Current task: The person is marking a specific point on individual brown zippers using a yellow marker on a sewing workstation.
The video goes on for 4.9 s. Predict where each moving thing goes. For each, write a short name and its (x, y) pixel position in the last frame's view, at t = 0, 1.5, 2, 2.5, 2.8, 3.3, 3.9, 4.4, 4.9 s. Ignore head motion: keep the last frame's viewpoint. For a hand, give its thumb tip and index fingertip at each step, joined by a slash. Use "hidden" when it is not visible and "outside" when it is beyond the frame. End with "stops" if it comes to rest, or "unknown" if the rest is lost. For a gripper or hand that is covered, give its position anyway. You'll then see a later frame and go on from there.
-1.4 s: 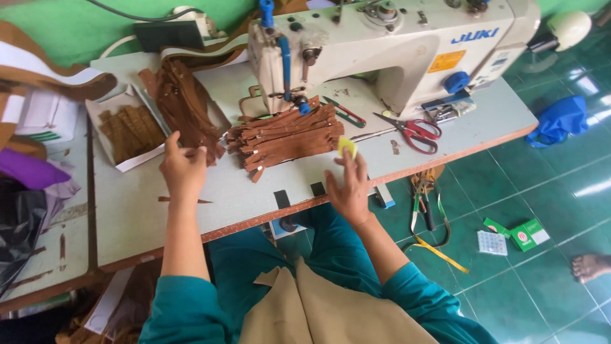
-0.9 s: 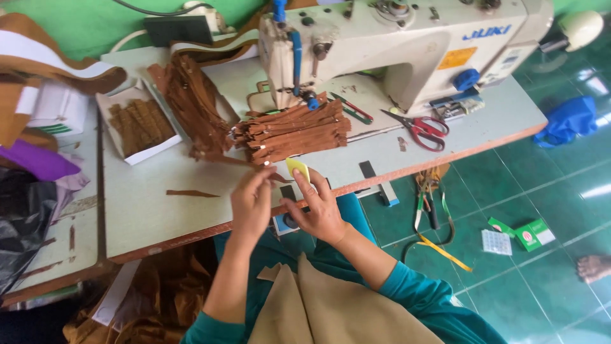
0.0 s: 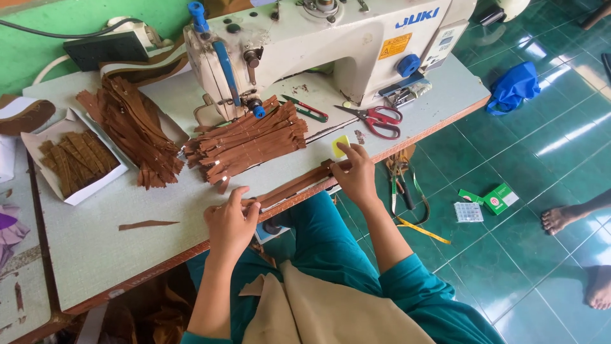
yellow tailor's chalk: (341, 146) (340, 145) (329, 148) (343, 157) (327, 161) (330, 154) (329, 170) (338, 170) (347, 170)
left hand: (257, 206)/(249, 192) (322, 173)/(321, 171) (320, 174)/(320, 171) (321, 172)/(320, 171) (321, 173)/(322, 170) (320, 173)/(320, 171) (324, 172)/(322, 173) (320, 171)/(320, 171) (291, 187)/(293, 185)
right hand: (333, 165)/(337, 145) (333, 163)/(336, 144) (333, 168)/(325, 149) (349, 161)/(349, 147) (332, 164)/(328, 151) (334, 158)/(331, 146) (336, 176)/(330, 165) (357, 186)/(335, 169) (355, 183)/(333, 166)

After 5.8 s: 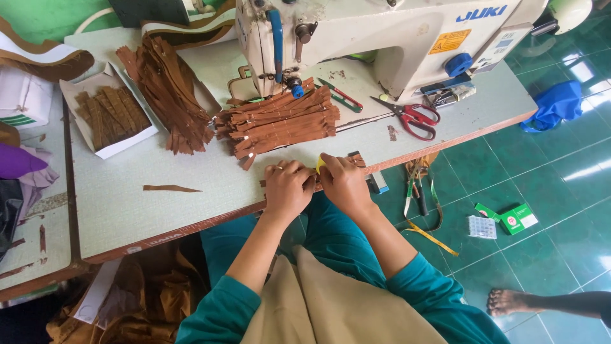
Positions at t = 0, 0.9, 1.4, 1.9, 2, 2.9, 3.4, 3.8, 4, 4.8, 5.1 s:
yellow tailor's chalk: (321, 164) (322, 172) hidden hidden hidden (313, 163) (308, 175) (311, 179) (312, 180) (317, 187) (285, 174)
brown zipper: (314, 175) (314, 177) (315, 176) (309, 177) (309, 176) (307, 178) (307, 178) (307, 176) (305, 178) (296, 182) (294, 181)
left hand: (316, 175)/(315, 173) (317, 174)/(315, 174) (315, 175)/(314, 175) (300, 180)/(302, 178) (300, 181)/(302, 178) (303, 178)/(302, 177) (304, 176)/(302, 179) (303, 177)/(301, 178) (298, 181)/(298, 179) (274, 188)/(275, 187) (275, 188)/(275, 186)
right hand: (324, 168)/(322, 156) (327, 178)/(327, 167) (341, 194)/(323, 168) (342, 200)/(326, 174) (341, 200)/(324, 174) (315, 166)/(315, 156) (312, 177)/(310, 169) (326, 203)/(311, 177) (329, 205)/(310, 177) (319, 190)/(312, 173) (287, 173)/(283, 162)

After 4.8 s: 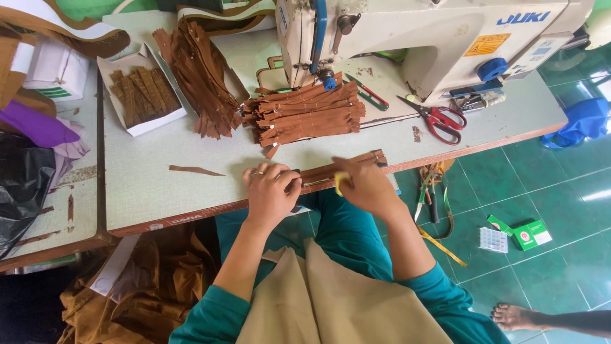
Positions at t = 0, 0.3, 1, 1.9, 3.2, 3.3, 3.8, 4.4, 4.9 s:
yellow tailor's chalk: (340, 182) (308, 166) (312, 168) (398, 141) (406, 132) (406, 132) (419, 134) (393, 151) (376, 153)
brown zipper: (319, 175) (317, 174) (318, 176) (328, 175) (334, 170) (330, 171) (329, 177) stops
left hand: (297, 179)/(298, 178) (297, 179)/(297, 177) (297, 178)/(299, 178) (306, 188)/(302, 179) (329, 165)/(326, 155) (364, 167)/(366, 163) (374, 165)/(372, 163) stops
right hand: (342, 185)/(335, 168) (310, 165)/(307, 154) (316, 168)/(316, 158) (394, 157)/(390, 141) (380, 154)/(398, 136) (379, 156)/(397, 138) (406, 144)/(409, 139) (392, 159)/(400, 136) (380, 157)/(374, 146)

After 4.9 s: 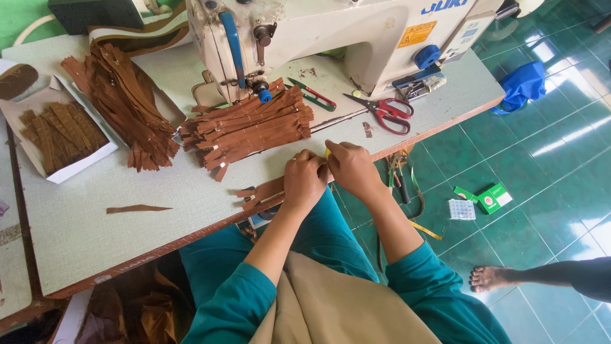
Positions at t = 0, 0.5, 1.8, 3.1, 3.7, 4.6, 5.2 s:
yellow tailor's chalk: (327, 153) (331, 166) (312, 167) (304, 181) (299, 178) (291, 173) (305, 194)
brown zipper: (284, 185) (284, 184) (296, 179) (295, 179) (287, 179) stops
left hand: (327, 166)/(326, 165) (326, 165)/(325, 165) (293, 178)/(291, 176) (295, 179)/(291, 179) (279, 185)/(278, 181) stops
right hand: (332, 157)/(325, 146) (336, 167)/(329, 156) (315, 168)/(309, 151) (308, 183)/(301, 173) (322, 198)/(303, 178) (293, 173)/(291, 164) (309, 197)/(292, 175)

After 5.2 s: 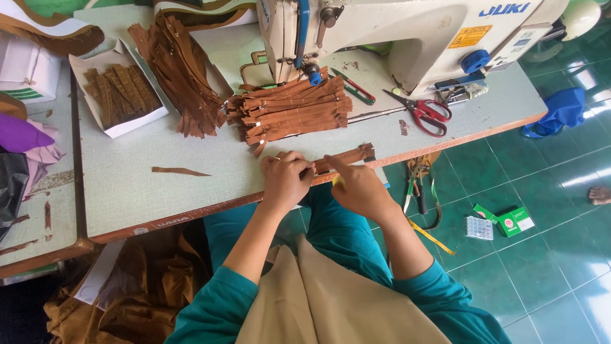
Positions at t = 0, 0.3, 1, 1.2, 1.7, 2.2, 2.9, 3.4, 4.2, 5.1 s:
yellow tailor's chalk: (337, 181) (326, 175) (301, 162) (297, 163) (297, 158) (298, 175) (384, 132) (359, 85) (365, 123) (381, 134)
brown zipper: (318, 166) (311, 169) (306, 168) (305, 168) (309, 172) (312, 169) (315, 166) (292, 112) hidden hidden
left hand: (314, 169)/(312, 167) (293, 170)/(296, 168) (287, 177)/(286, 176) (287, 174)/(287, 174) (289, 174)/(287, 175) (291, 172)/(288, 174) (286, 177)/(286, 174) (261, 121)/(256, 111) (214, 102)/(216, 98) (304, 180)/(304, 169)
right hand: (341, 184)/(327, 161) (347, 192)/(325, 166) (303, 161)/(300, 150) (300, 164)/(296, 154) (300, 160)/(301, 151) (302, 177)/(302, 169) (372, 144)/(382, 127) (349, 92)/(358, 79) (355, 133)/(362, 117) (373, 152)/(381, 128)

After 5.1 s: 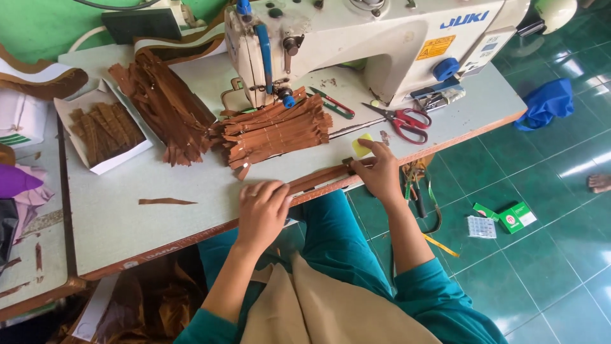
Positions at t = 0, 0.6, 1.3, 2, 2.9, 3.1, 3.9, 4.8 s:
yellow tailor's chalk: (362, 145) (371, 142) (370, 148) (377, 146) (353, 157) (349, 158) (350, 165) hidden
left hand: (289, 197)/(288, 186) (280, 194)/(278, 191) (273, 196)/(272, 194) (343, 169)/(343, 166) (342, 171)/(342, 168) (341, 171)/(342, 167) (344, 167)/(342, 169) (315, 180)/(319, 178)
right hand: (356, 164)/(361, 140) (364, 158)/(369, 137) (352, 162)/(370, 144) (359, 160)/(376, 141) (354, 160)/(351, 146) (351, 160)/(347, 149) (355, 170)/(353, 160) (370, 194)/(351, 169)

